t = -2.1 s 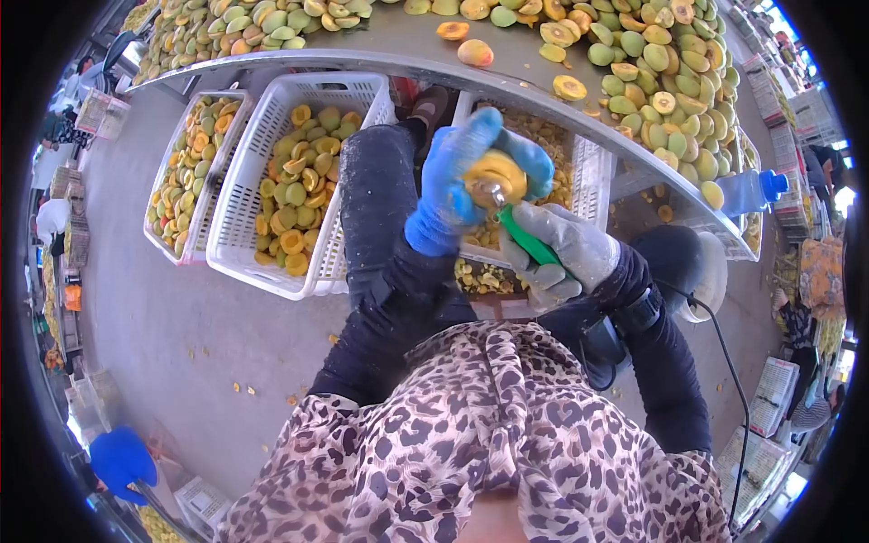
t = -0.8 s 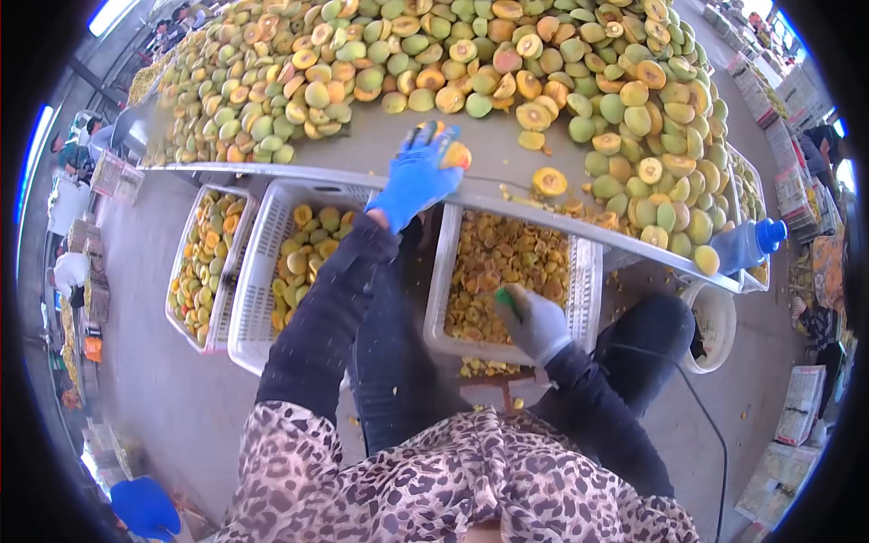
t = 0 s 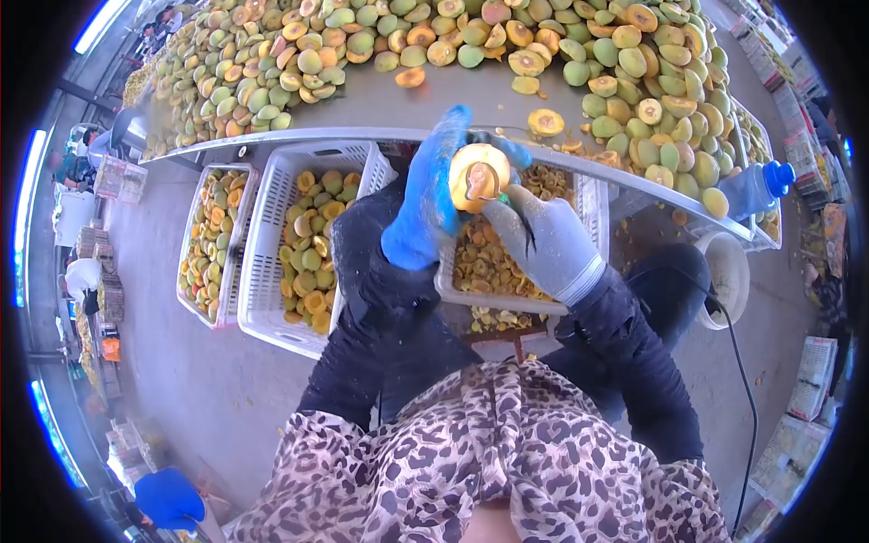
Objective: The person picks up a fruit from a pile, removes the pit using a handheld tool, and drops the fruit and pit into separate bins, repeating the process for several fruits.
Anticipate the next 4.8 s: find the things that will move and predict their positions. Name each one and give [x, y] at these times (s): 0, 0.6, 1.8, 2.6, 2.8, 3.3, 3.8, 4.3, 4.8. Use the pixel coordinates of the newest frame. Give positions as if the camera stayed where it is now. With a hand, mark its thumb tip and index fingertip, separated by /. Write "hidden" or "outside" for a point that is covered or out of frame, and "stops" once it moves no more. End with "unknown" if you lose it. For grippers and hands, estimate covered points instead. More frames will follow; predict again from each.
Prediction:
green-handled pitting tool: [504, 201] [515, 280] [518, 264] [502, 199] [517, 253] [530, 215] [514, 214] [549, 235] [585, 177]
red-blushed peach half: [478, 175] [511, 220] hidden hidden hidden hidden hidden hidden hidden
orange peach half: [410, 77] [410, 77] [411, 77] [486, 169] [503, 200] [477, 172] [453, 199] hidden hidden
left hand: [477, 139]/[497, 131] [471, 150]/[531, 187] [402, 67]/[384, 62] [439, 128]/[477, 131] [484, 146]/[517, 168] [450, 144]/[467, 125] [463, 189]/[448, 153] [531, 109]/[515, 86] [535, 95]/[563, 102]
right hand: [490, 212]/[501, 205] [514, 246]/[515, 304] [511, 265]/[527, 262] [487, 210]/[500, 207] [512, 229]/[508, 262] [521, 224]/[536, 227] [513, 221]/[532, 227] [544, 235]/[561, 240] [578, 182]/[586, 187]

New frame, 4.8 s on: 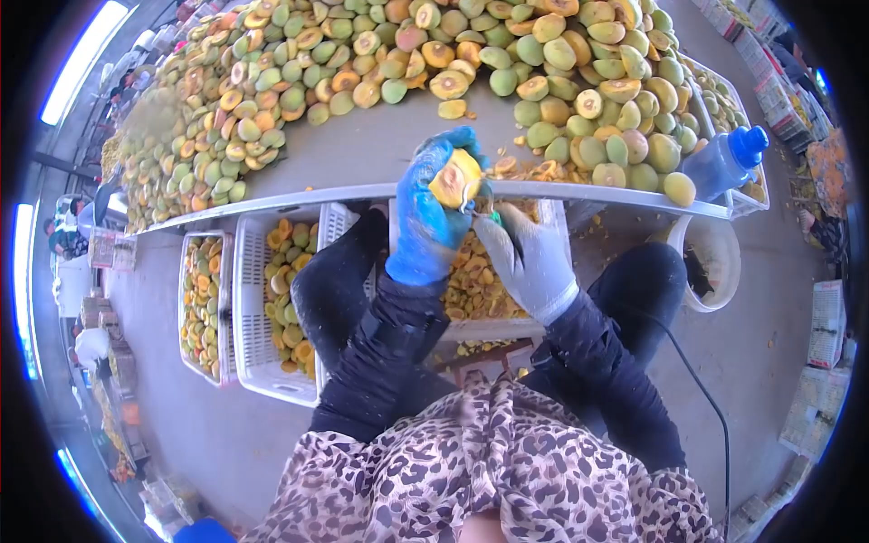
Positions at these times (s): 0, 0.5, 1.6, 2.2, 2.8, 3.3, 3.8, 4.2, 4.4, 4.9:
green-handled pitting tool: [493, 217] [458, 277] [471, 338] [499, 251] [497, 287] [509, 252] [495, 281] [480, 306] [479, 318] [459, 338]
yellow peach half: [456, 179] [428, 259] [430, 244] [441, 302] hidden hidden hidden hidden hidden hidden
large yellow peach half: [449, 84] [449, 84] [449, 84] [449, 84] [449, 84] [467, 92] [469, 243] [462, 271] [467, 296] [431, 316]
left hand: [425, 141]/[462, 136] [355, 231]/[425, 216] [394, 212]/[435, 209] [412, 269]/[413, 257] [422, 109]/[415, 95] [467, 83]/[465, 78] [465, 224]/[446, 179] [389, 220]/[455, 224] [457, 262]/[448, 215] [396, 254]/[471, 275]
right hand: [482, 228]/[499, 226] [437, 293]/[456, 291] [456, 320]/[471, 349] [495, 257]/[513, 256] [492, 289]/[504, 282] [504, 259]/[511, 254] [480, 293]/[508, 289] [467, 320]/[497, 316] [471, 327]/[498, 321] [450, 333]/[471, 360]

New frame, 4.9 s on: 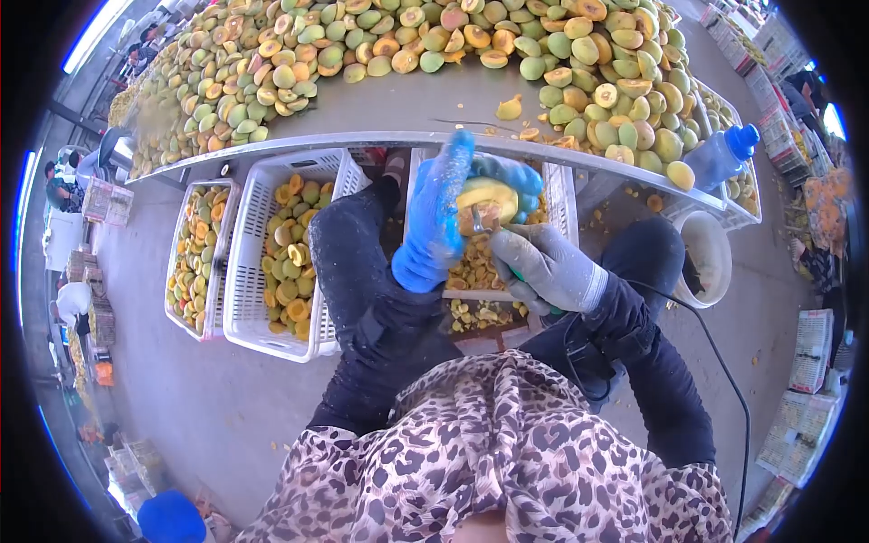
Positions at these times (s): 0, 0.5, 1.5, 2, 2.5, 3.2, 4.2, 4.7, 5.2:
green-handled pitting tool: [500, 244] [515, 263] [514, 213] [473, 238] [509, 199] [538, 179] [517, 229] [522, 226] [540, 149]
large yellow peach half: [486, 204] [487, 199] [436, 155] [448, 192] [433, 183] [425, 253] hidden hidden [297, 254]
large yellow peach half: hidden hidden hidden hidden hidden hidden [578, 11] [538, 33] [464, 84]
left hand: [465, 140]/[519, 180] [473, 165]/[509, 177] [398, 134]/[436, 118] [402, 161]/[453, 150] [392, 163]/[439, 157] [384, 218]/[420, 220] [607, 65]/[608, 45] [524, 100]/[514, 86] [447, 70]/[459, 58]
right hand: [495, 232]/[506, 274] [505, 228]/[521, 282] [506, 221]/[517, 230] [461, 205]/[465, 249] [500, 209]/[511, 204] [523, 183]/[536, 185] [513, 227]/[519, 230] [517, 227]/[526, 233] [541, 156]/[544, 157]

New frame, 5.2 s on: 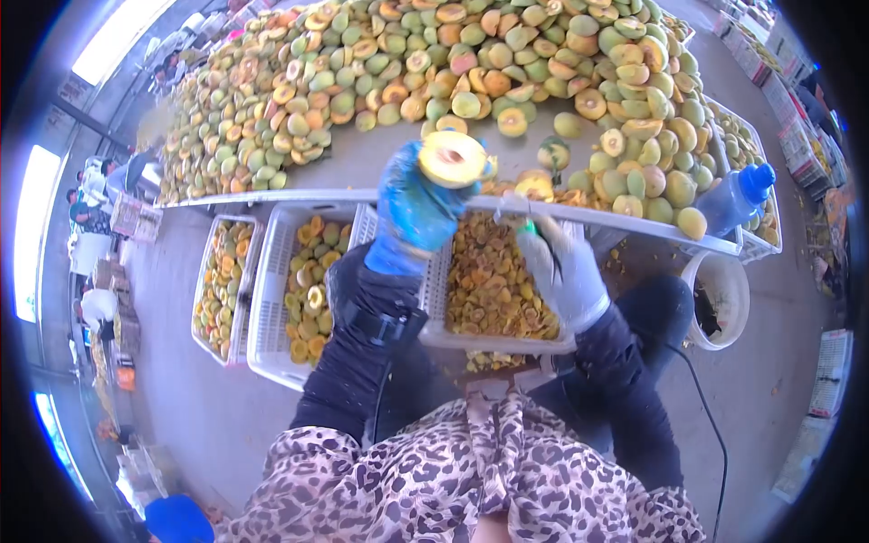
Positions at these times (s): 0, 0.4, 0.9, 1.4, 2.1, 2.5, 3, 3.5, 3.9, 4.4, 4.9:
green-handled pitting tool: [527, 228] [465, 273] [453, 304] [471, 339] [463, 337] [491, 287] [471, 272] [498, 299] [497, 277] [500, 266] [492, 236]
large yellow peach half: [452, 159] [438, 254] [427, 284] [454, 286] [440, 259] [442, 261] [428, 275] hidden hidden hidden hidden
golden peach half: hidden [429, 173] [429, 173] [429, 173] [429, 173] [429, 173] [429, 173] [429, 173] [451, 177] [475, 160] [463, 206]
left hand: [432, 148]/[448, 128] [438, 252]/[428, 207] [406, 265]/[419, 221] [417, 234]/[469, 258] [403, 236]/[446, 223] [424, 256]/[438, 242] [431, 278]/[423, 259] [378, 194]/[353, 170] [442, 178]/[446, 159] [484, 168]/[471, 142] [436, 192]/[457, 180]
right hand: [525, 238]/[532, 234] [458, 283]/[469, 285] [452, 302]/[458, 319] [462, 314]/[482, 359] [466, 295]/[465, 343] [476, 262]/[481, 272] [464, 284]/[484, 280] [494, 304]/[509, 303] [494, 284]/[501, 276] [496, 272]/[503, 274] [490, 247]/[495, 248]

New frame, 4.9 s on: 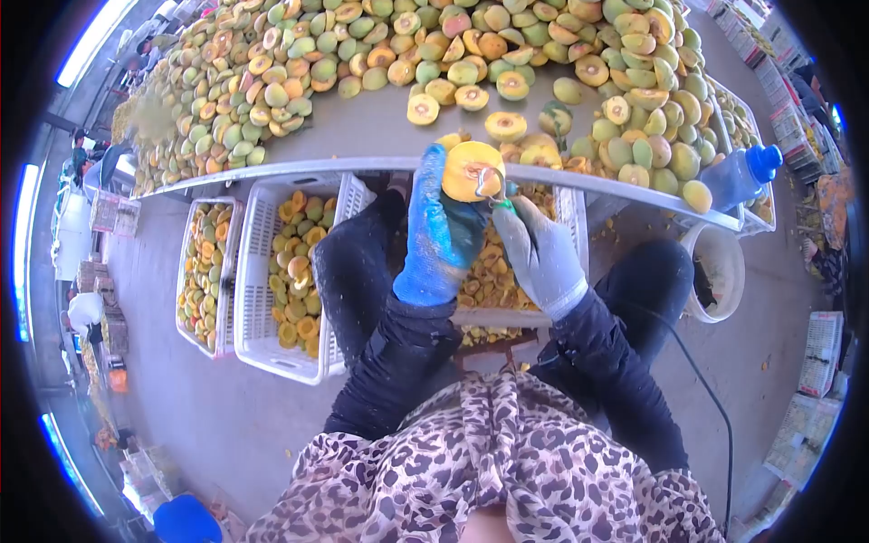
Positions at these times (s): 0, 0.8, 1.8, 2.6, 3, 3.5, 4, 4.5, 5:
green-handled pitting tool: [504, 205] [488, 288] hidden [556, 222] [497, 288] [535, 202] [510, 266] [504, 289] [524, 330]
golden peach half: [472, 171] [474, 284] [430, 234] [385, 308] hidden hidden hidden hidden hidden
yellow-green peach half: [505, 126] [505, 126] [505, 126] [505, 126] [505, 126] [513, 146] [487, 243] [504, 273] [507, 279]
left hand: [440, 156]/[461, 144] [439, 218]/[491, 228] [391, 216]/[423, 196] [370, 275]/[380, 268] [496, 113]/[480, 102] [477, 122]/[500, 121] [435, 190]/[492, 182] [485, 228]/[521, 233] [484, 226]/[530, 252]
right hand: [504, 217]/[507, 218] [494, 296]/[480, 301] [516, 266]/[513, 291] [544, 229]/[563, 230] [492, 291]/[507, 289] [533, 214]/[532, 224] [504, 278]/[499, 282] [513, 293]/[508, 323] [528, 295]/[528, 356]

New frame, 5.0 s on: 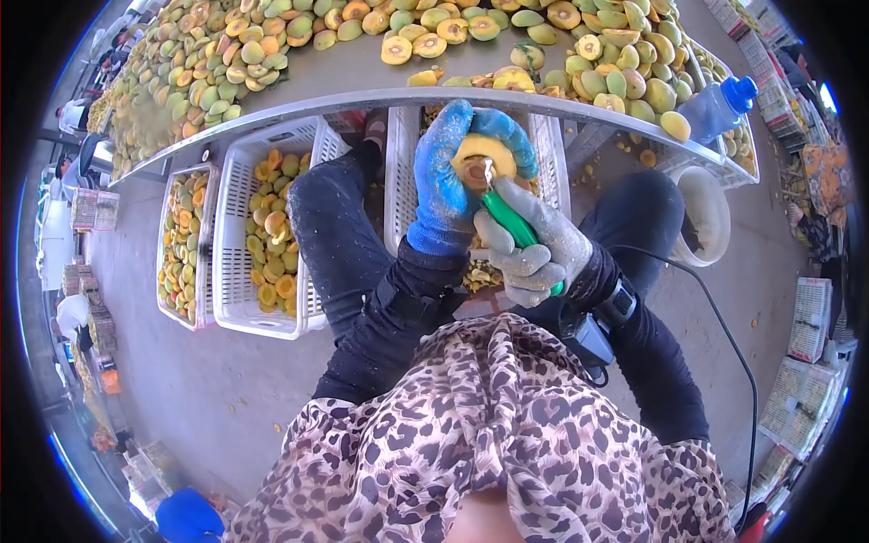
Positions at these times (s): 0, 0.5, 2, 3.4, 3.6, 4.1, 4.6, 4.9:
green-handled pitting tool: [506, 217] [504, 194] [474, 151] [500, 162] [489, 167] [458, 200] [492, 214] [498, 169]
yellow-green peach half: [483, 160] [428, 127] hidden hidden hidden hidden hidden hidden
small yellow peach half: [395, 50] [395, 50] [413, 49] [455, 135] [451, 145] [451, 169] [454, 145] [468, 131]
left hand: [456, 108]/[506, 135] [395, 101]/[422, 98] [419, 36]/[418, 36] [412, 100]/[462, 84] [406, 109]/[467, 103] [395, 118]/[454, 132] [416, 105]/[469, 113] [464, 134]/[463, 110]
right hand: [508, 181]/[515, 246] [510, 164]/[499, 211] [468, 157]/[476, 160] [484, 174]/[495, 176] [472, 178]/[492, 177] [462, 200]/[462, 243] [487, 186]/[489, 242] [489, 148]/[475, 173]

